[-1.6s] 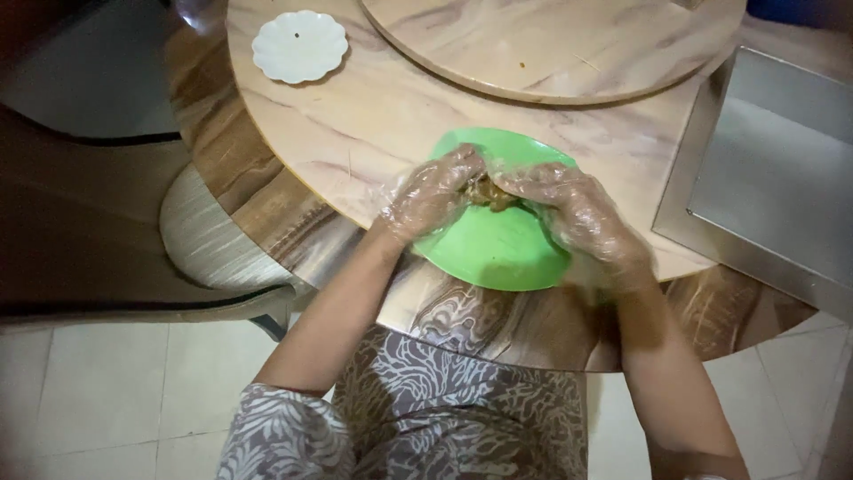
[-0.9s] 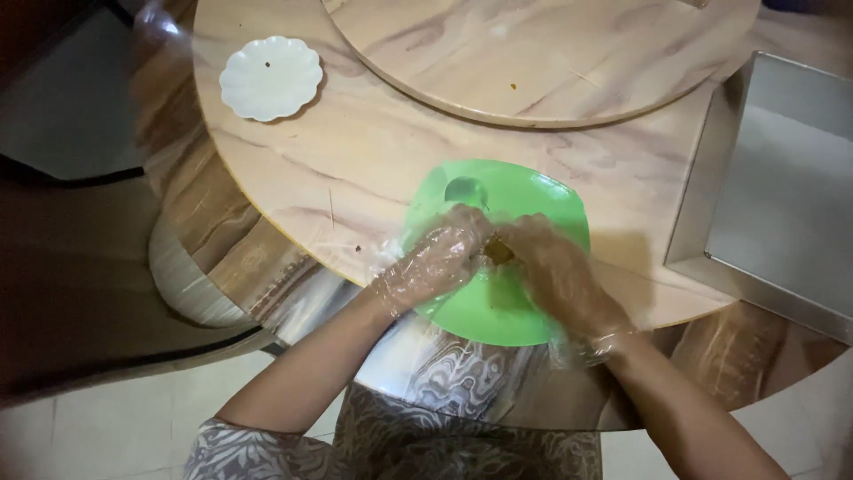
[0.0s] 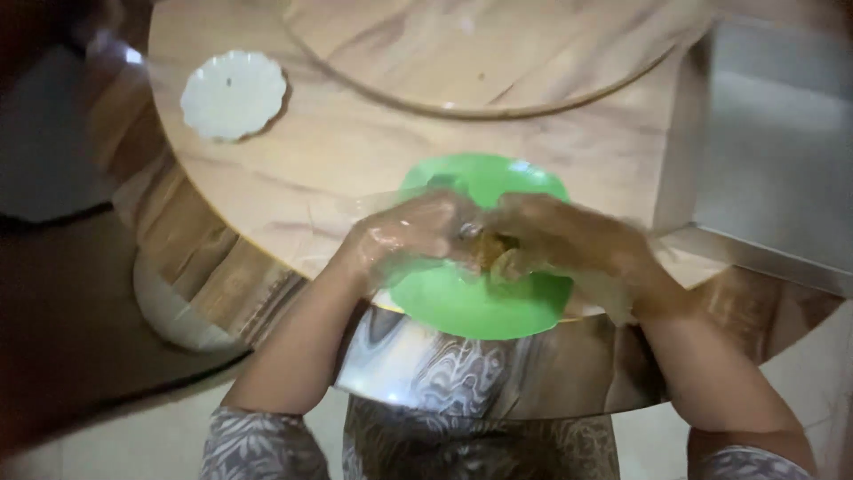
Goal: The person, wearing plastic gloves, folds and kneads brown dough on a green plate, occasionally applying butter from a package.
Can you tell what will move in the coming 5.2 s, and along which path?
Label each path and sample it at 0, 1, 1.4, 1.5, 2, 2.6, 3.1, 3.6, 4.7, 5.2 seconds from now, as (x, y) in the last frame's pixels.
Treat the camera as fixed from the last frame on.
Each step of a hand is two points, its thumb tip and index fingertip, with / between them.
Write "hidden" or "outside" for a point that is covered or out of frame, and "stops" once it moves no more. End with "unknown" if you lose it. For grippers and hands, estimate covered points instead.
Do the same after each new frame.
brown dough: (489, 251) (457, 243) (458, 240) (457, 241) (460, 242) (472, 243) (484, 232) stops
left hand: (481, 269)/(483, 251) (433, 243)/(443, 232) (433, 244)/(447, 237) (428, 243)/(447, 237) (429, 250)/(447, 237) (460, 255)/(464, 240) (470, 223)/(480, 208) (460, 240)/(473, 244) (496, 270)/(470, 243) (474, 243)/(471, 231)
right hand: (505, 274)/(484, 248) (475, 268)/(477, 251) (487, 253)/(472, 233) (487, 250)/(463, 222) (475, 251)/(467, 203) (506, 231)/(493, 217) (504, 245)/(494, 227) (500, 251)/(478, 241) (490, 258)/(483, 229) (497, 257)/(482, 231)

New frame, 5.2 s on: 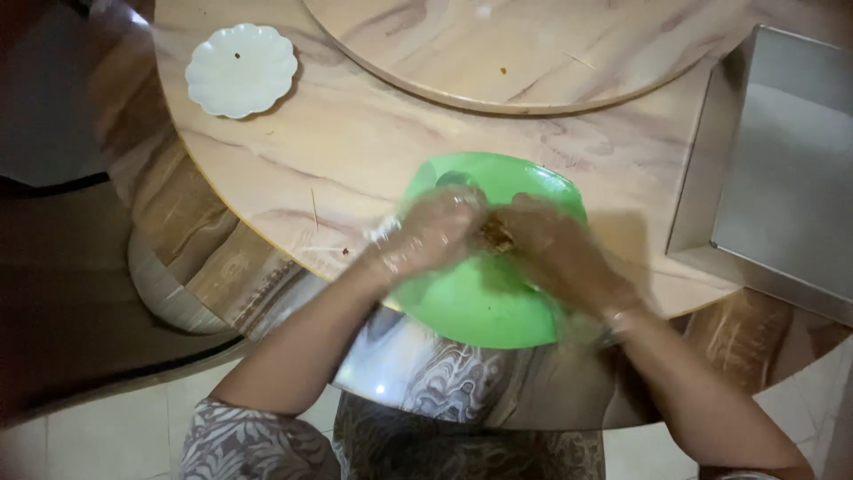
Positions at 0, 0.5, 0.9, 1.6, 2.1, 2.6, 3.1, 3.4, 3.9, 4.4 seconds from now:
brown dough: (494, 233) (491, 248) (469, 231) (498, 235) (493, 236) (491, 241) (469, 228) (479, 240) (478, 249) (489, 235)
left hand: (484, 241)/(483, 228) (457, 237)/(480, 210) (453, 227)/(480, 205) (497, 252)/(485, 241) (481, 239)/(488, 224) (468, 256)/(471, 230) (464, 242)/(479, 204) (487, 252)/(466, 240) (459, 239)/(483, 223) (481, 242)/(466, 241)
right hand: (507, 257)/(493, 229) (507, 265)/(473, 219) (511, 241)/(470, 214) (501, 259)/(479, 224) (514, 253)/(498, 245) (532, 229)/(503, 204) (509, 269)/(484, 230) (499, 244)/(478, 223) (499, 262)/(491, 221) (505, 253)/(500, 230)

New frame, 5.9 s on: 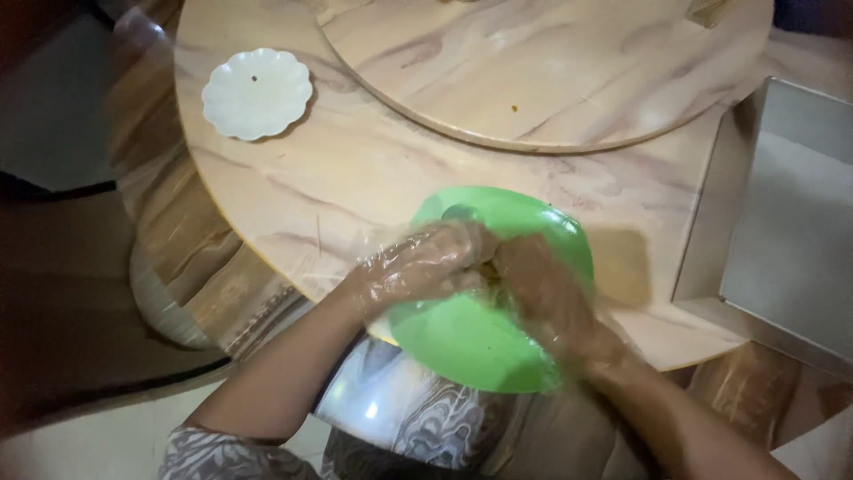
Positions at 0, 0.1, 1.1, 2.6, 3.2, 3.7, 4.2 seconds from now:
brown dough: (489, 273) (490, 274) (526, 282) (450, 288) (466, 274) (482, 274) (472, 274)
left hand: (484, 279)/(500, 250) (485, 272)/(495, 249) (500, 297)/(510, 275) (567, 451)/(591, 414) (479, 304)/(511, 254) (488, 296)/(519, 259) (484, 295)/(505, 266)
right hand: (493, 293)/(478, 255) (497, 299)/(475, 255) (552, 245)/(545, 185) (464, 307)/(447, 254) (470, 282)/(469, 266) (503, 303)/(487, 261) (499, 275)/(502, 284)

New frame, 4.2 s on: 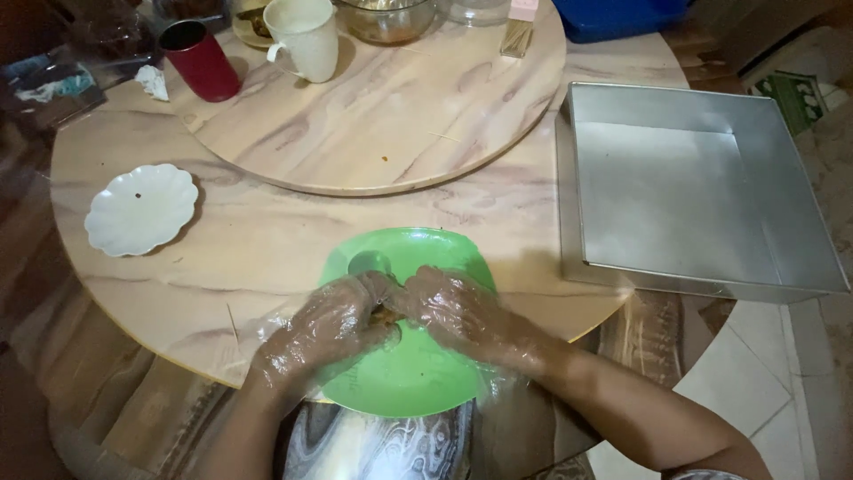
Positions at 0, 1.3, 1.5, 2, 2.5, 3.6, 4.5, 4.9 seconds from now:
brown dough: (385, 315) (399, 317) (399, 314) (399, 314) (422, 311) (417, 293) (431, 317) (429, 314)
left hand: (390, 330)/(404, 299) (401, 313)/(401, 310) (405, 302)/(406, 297) (418, 308)/(408, 304) (414, 294)/(405, 288) (397, 299)/(398, 290) (426, 317)/(424, 319) (414, 300)/(420, 307)
right hand: (403, 308)/(413, 315) (495, 340)/(428, 264) (409, 318)/(396, 313) (406, 309)/(417, 328) (417, 328)/(412, 325) (416, 310)/(407, 295) (418, 309)/(416, 316) (432, 294)/(436, 310)

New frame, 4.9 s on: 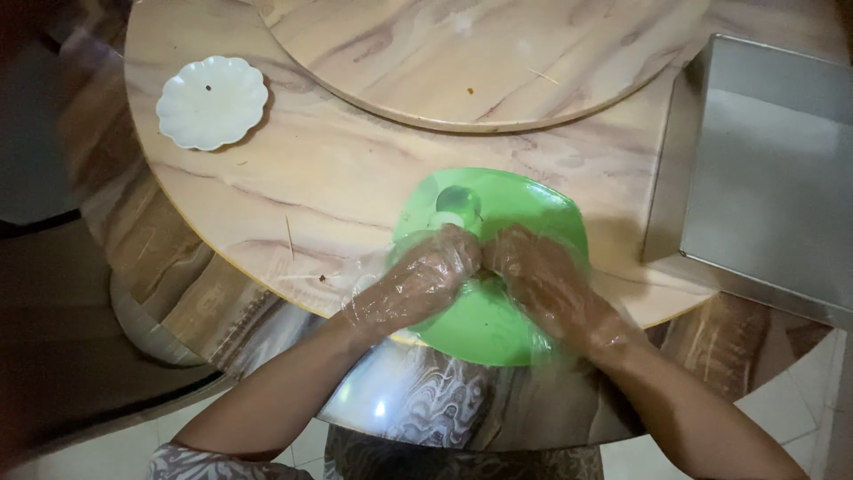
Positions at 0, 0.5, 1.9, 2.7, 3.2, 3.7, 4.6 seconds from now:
brown dough: (484, 272) (486, 254) (474, 232) (476, 229) (474, 246) (461, 231) (484, 235)
left hand: (475, 255)/(478, 263) (463, 256)/(472, 244) (457, 252)/(467, 211) (480, 241)/(484, 215) (456, 248)/(467, 245) (487, 257)/(481, 216) (460, 230)/(456, 221)
right hand: (497, 254)/(497, 270) (498, 273)/(479, 240) (492, 242)/(482, 213) (495, 234)/(497, 231) (503, 262)/(498, 250) (469, 250)/(473, 243) (499, 254)/(490, 242)

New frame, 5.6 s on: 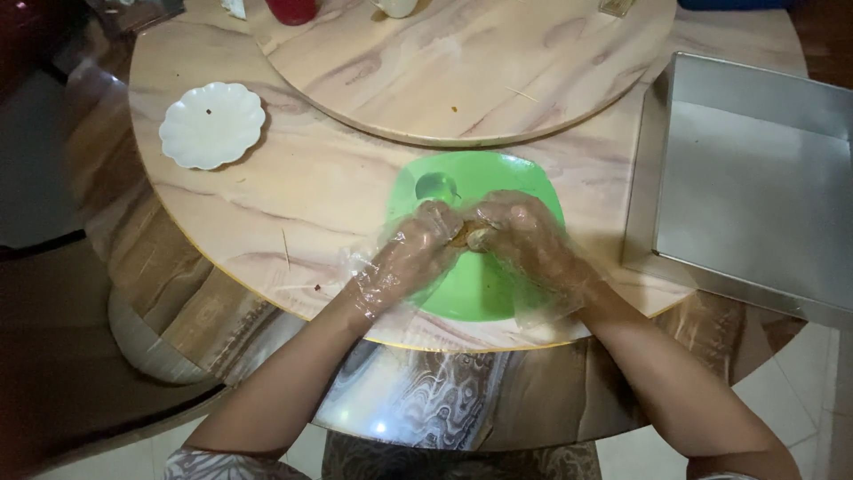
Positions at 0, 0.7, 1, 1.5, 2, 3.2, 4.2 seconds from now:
brown dough: (464, 236) (455, 230) (459, 240) (465, 243) (466, 235) (470, 256) (486, 253)
green plastic plate: (476, 236) (476, 236) (476, 236) (476, 236) (479, 232) (483, 277) (483, 277)
left hand: (455, 251)/(453, 241) (457, 230)/(453, 211) (461, 252)/(457, 220) (462, 245)/(457, 228) (442, 248)/(450, 226) (455, 263)/(461, 249) (468, 261)/(474, 256)
right hand: (472, 230)/(468, 230) (479, 258)/(458, 216) (485, 247)/(471, 230) (474, 233)/(468, 225) (525, 184)/(528, 167) (486, 262)/(489, 264) (506, 238)/(499, 243)

